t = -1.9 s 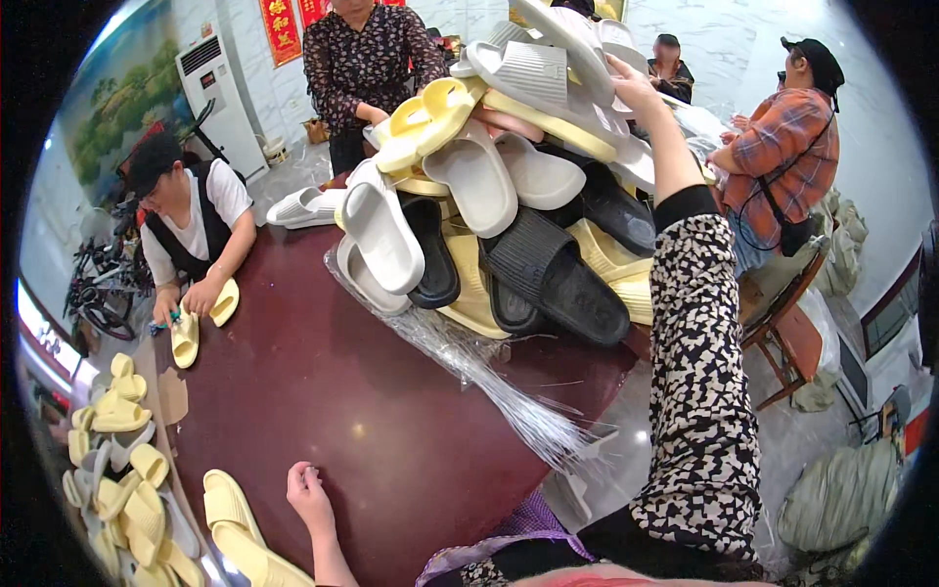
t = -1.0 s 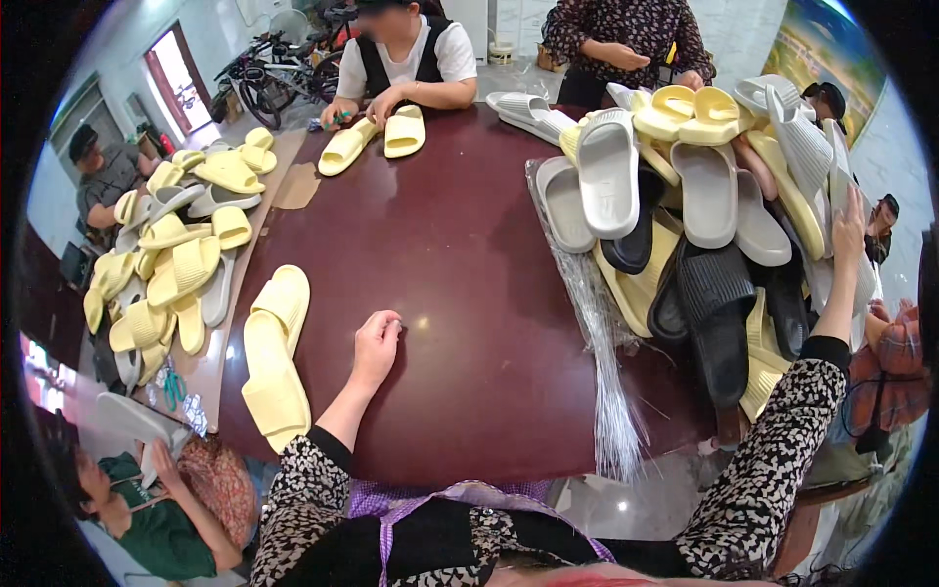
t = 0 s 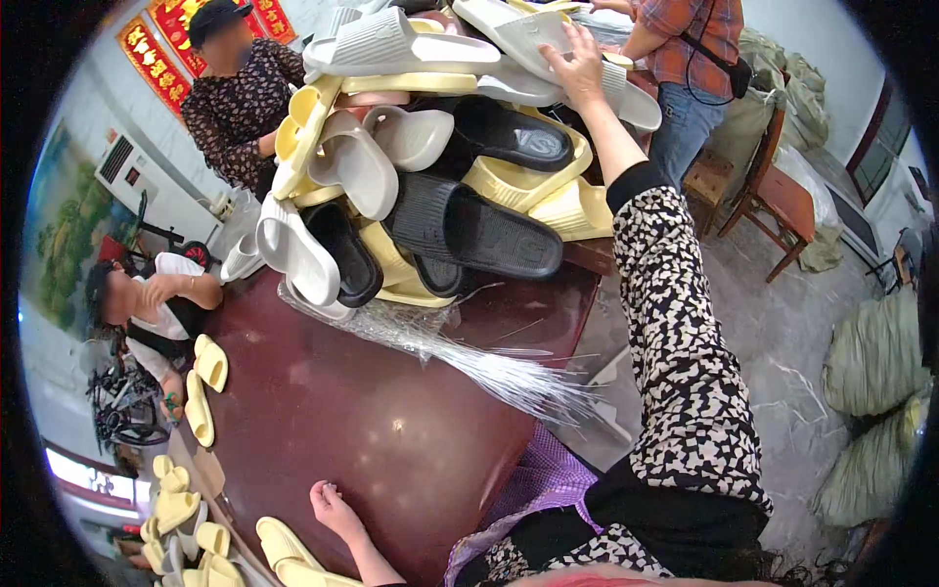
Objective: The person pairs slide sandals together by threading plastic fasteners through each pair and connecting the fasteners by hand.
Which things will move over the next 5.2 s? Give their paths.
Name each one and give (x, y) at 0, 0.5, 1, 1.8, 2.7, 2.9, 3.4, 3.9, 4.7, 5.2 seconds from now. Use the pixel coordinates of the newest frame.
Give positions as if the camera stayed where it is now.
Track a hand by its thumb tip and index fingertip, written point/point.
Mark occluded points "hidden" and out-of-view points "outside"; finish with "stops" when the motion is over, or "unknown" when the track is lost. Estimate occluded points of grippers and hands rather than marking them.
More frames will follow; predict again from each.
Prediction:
light gray slide sandal: (521, 35) (552, 36) (552, 36) outside outside outside outside hidden hidden hidden
light gray slide sandal: (622, 100) (628, 96) (629, 86) (569, 12) outside outside stops
left hand: (325, 486)/(327, 482) (329, 479)/(330, 475) (330, 475)/(331, 471) (348, 491)/(350, 488) (356, 480)/(359, 480) (344, 482)/(346, 480) (352, 466)/(349, 455) (359, 505)/(351, 497) (346, 498)/(347, 495) (352, 498)/(355, 492)
right hand: (540, 45)/(564, 22) (627, 74)/(637, 72) (638, 62)/(637, 58) outside outside (355, 11)/(350, 7) (337, 462)/(335, 449) (353, 480)/(356, 480) (347, 496)/(350, 497) (356, 500)/(358, 495)

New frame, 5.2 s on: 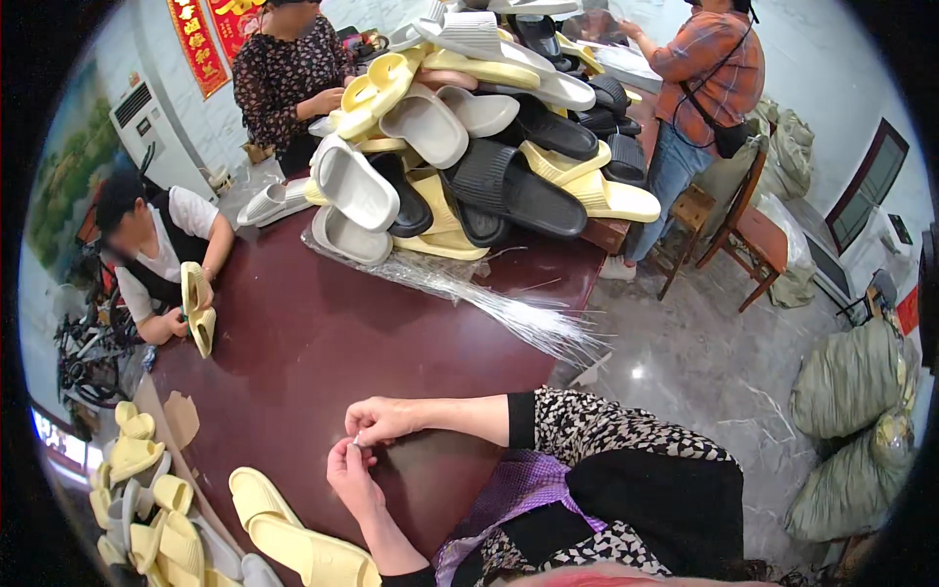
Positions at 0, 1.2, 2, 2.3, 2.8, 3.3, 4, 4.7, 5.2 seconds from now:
yellow slide sandal: (312, 553) (312, 553) (312, 553) (320, 552) (305, 567) (320, 561) (358, 521) (307, 422) (281, 394)
yellow slide sandal: (261, 500) (261, 500) (261, 500) (261, 500) (261, 500) (261, 500) (261, 500) (261, 500) (314, 459)
small blue and white label: (357, 440) outside hidden hidden hidden hidden hidden hidden hidden
left hand: (351, 444)/(353, 439) outside outside (351, 573)/(308, 577) outside/(334, 575) outside/(359, 560) (362, 570)/(380, 547) (298, 568)/(287, 567) (340, 478)/(318, 472)
right hand: (358, 443)/(359, 439) (369, 404)/(365, 409) (366, 415)/(363, 418) (366, 402)/(363, 405) (366, 405)/(361, 408) (370, 397)/(365, 399) (356, 442)/(350, 446) (359, 370)/(351, 376) (354, 383)/(342, 368)

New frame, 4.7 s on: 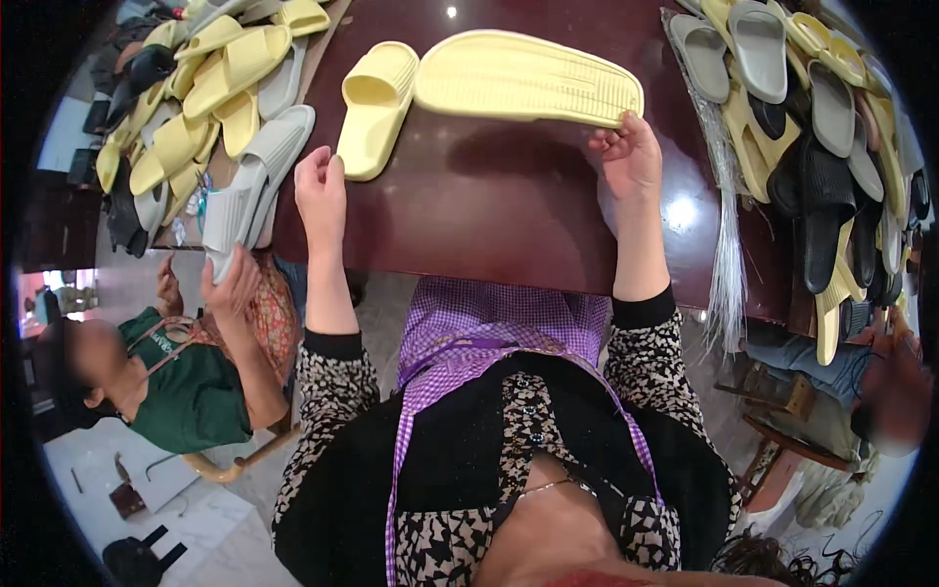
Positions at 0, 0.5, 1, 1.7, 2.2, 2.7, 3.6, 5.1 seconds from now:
yellow slide sandal: (528, 81) (556, 40) (547, 119) (534, 119) (545, 137) (560, 150) stops
yellow slide sandal: (376, 109) (481, 107) (461, 137) (474, 137) (472, 142) (497, 185) (493, 166) (493, 166)
thin clear plastic fastener: hidden hidden hidden hidden hidden hidden (737, 218) (776, 244)
left hand: (333, 156)/(322, 148) (473, 144)/(462, 119) (467, 180)/(468, 168) (455, 159)/(433, 114) (436, 137)/(427, 94) (451, 171)/(442, 127) (380, 194)/(374, 173) (390, 202)/(386, 178)
right hand: (625, 113)/(609, 108) (620, 113)/(624, 95) (542, 181)/(531, 163) (582, 155)/(581, 139) (563, 182)/(564, 162) (632, 246)/(644, 240) (739, 224)/(739, 219) (784, 255)/(781, 255)

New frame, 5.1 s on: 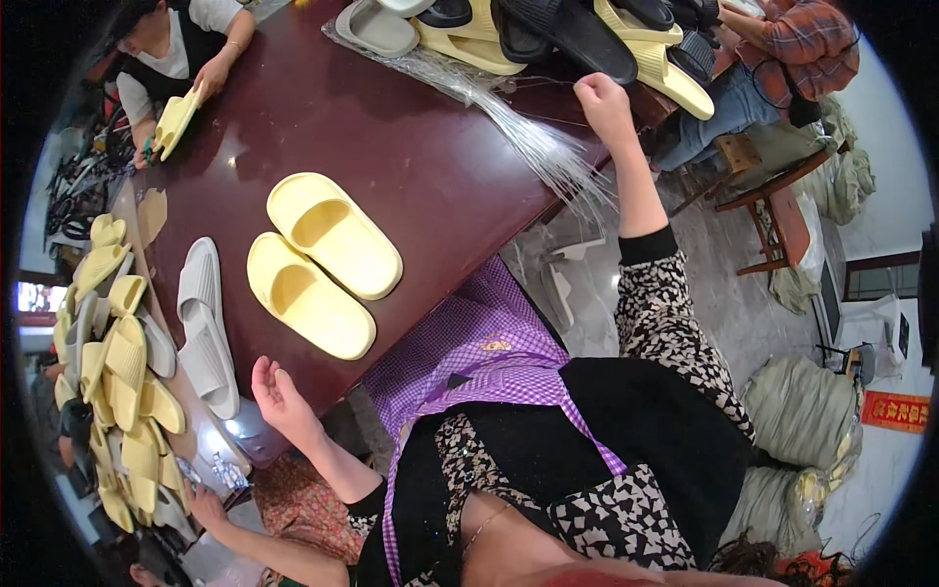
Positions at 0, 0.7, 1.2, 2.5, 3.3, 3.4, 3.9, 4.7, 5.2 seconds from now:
thin clear plastic fastener: (565, 84) (627, 104) (572, 59) (583, 109) (667, 90) (679, 95) (637, 121) (535, 157) (432, 205)
left hand: (279, 371)/(263, 357) (274, 359)/(261, 346) (276, 328)/(264, 317) (483, 134)/(501, 118) (487, 131)/(495, 115) (494, 125)/(503, 104) unknown
right hand: (579, 84)/(579, 86) (635, 100)/(635, 100) (579, 55)/(582, 58) (594, 124)/(591, 124) (693, 94)/(688, 99) (704, 105)/(701, 112) (660, 111)/(655, 115) (547, 126)/(535, 132) (455, 199)/(452, 190)

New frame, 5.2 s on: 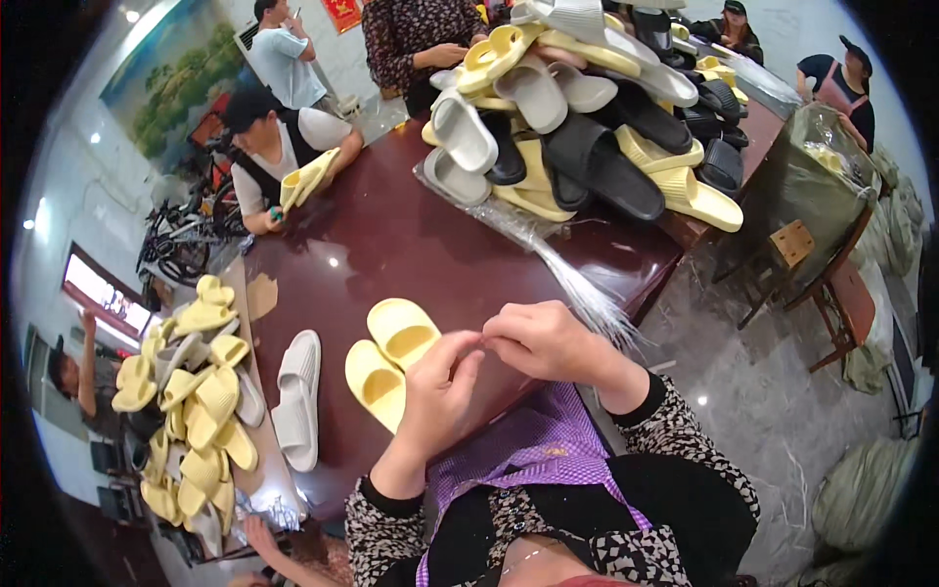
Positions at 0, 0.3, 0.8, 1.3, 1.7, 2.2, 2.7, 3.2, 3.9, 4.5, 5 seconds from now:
thin clear plastic fastener: (483, 342) (482, 343) (458, 380) (436, 425) (434, 418) (403, 365) (392, 292) (344, 346) (349, 317) (390, 290) (408, 285)
left hand: (476, 356)/(478, 339) (463, 359)/(464, 349) (453, 398)/(449, 394) (447, 447)/(444, 444) (451, 442)/(447, 439) (419, 378)/(416, 377) (415, 375)/(412, 375) (408, 379)/(405, 374) (389, 385)/(382, 369) (388, 307)/(390, 304) (405, 293)/(408, 298)
right hand: (499, 339)/(496, 332) (508, 341)/(505, 334) (482, 365)/(468, 360) (455, 424)/(451, 419) (455, 415)/(455, 415) (421, 356)/(417, 358) (404, 289)/(415, 284) (354, 344)/(356, 340) (358, 319)/(361, 321) (393, 294)/(393, 297) (413, 284)/(412, 288)

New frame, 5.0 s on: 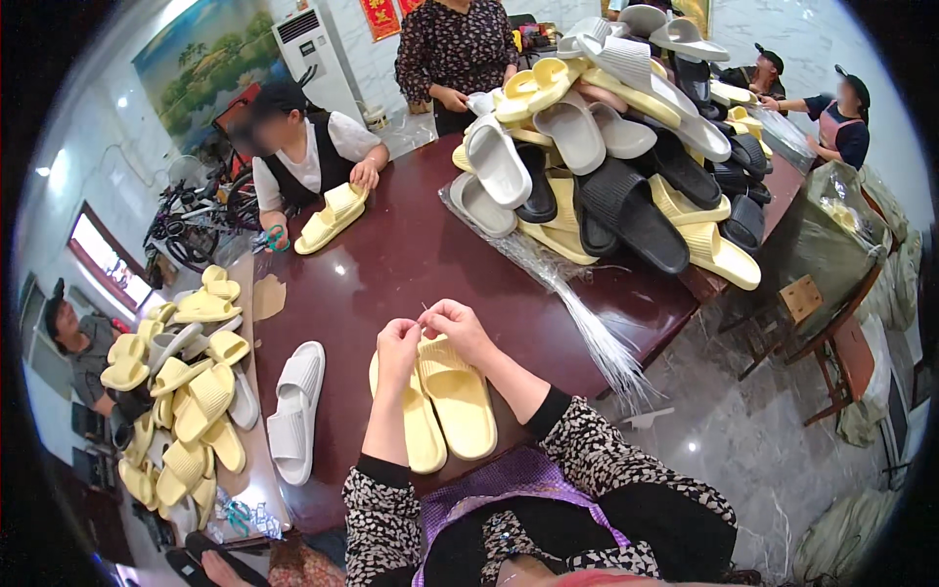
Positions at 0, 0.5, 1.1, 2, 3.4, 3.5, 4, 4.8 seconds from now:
yellow slide sandal: (456, 395) (456, 395) (456, 395) (456, 395) (456, 395) (456, 395) (461, 385) (534, 250)
yellow slide sandal: (415, 414) (415, 414) (415, 414) (415, 414) (415, 414) (415, 414) (414, 404) (528, 320)
left hand: (417, 325)/(419, 330) (411, 322)/(415, 324) (409, 328)/(412, 328) (413, 328)/(412, 328) (412, 328)/(414, 329) (411, 322)/(413, 321) (359, 363)/(352, 352) (360, 383)/(359, 376)
right hand: (427, 317)/(425, 321) (429, 325)/(428, 325) (427, 331)/(426, 331) (427, 333)/(428, 334) (424, 330)/(424, 332) (432, 317)/(431, 316) (437, 401)/(446, 394) (529, 281)/(526, 264)

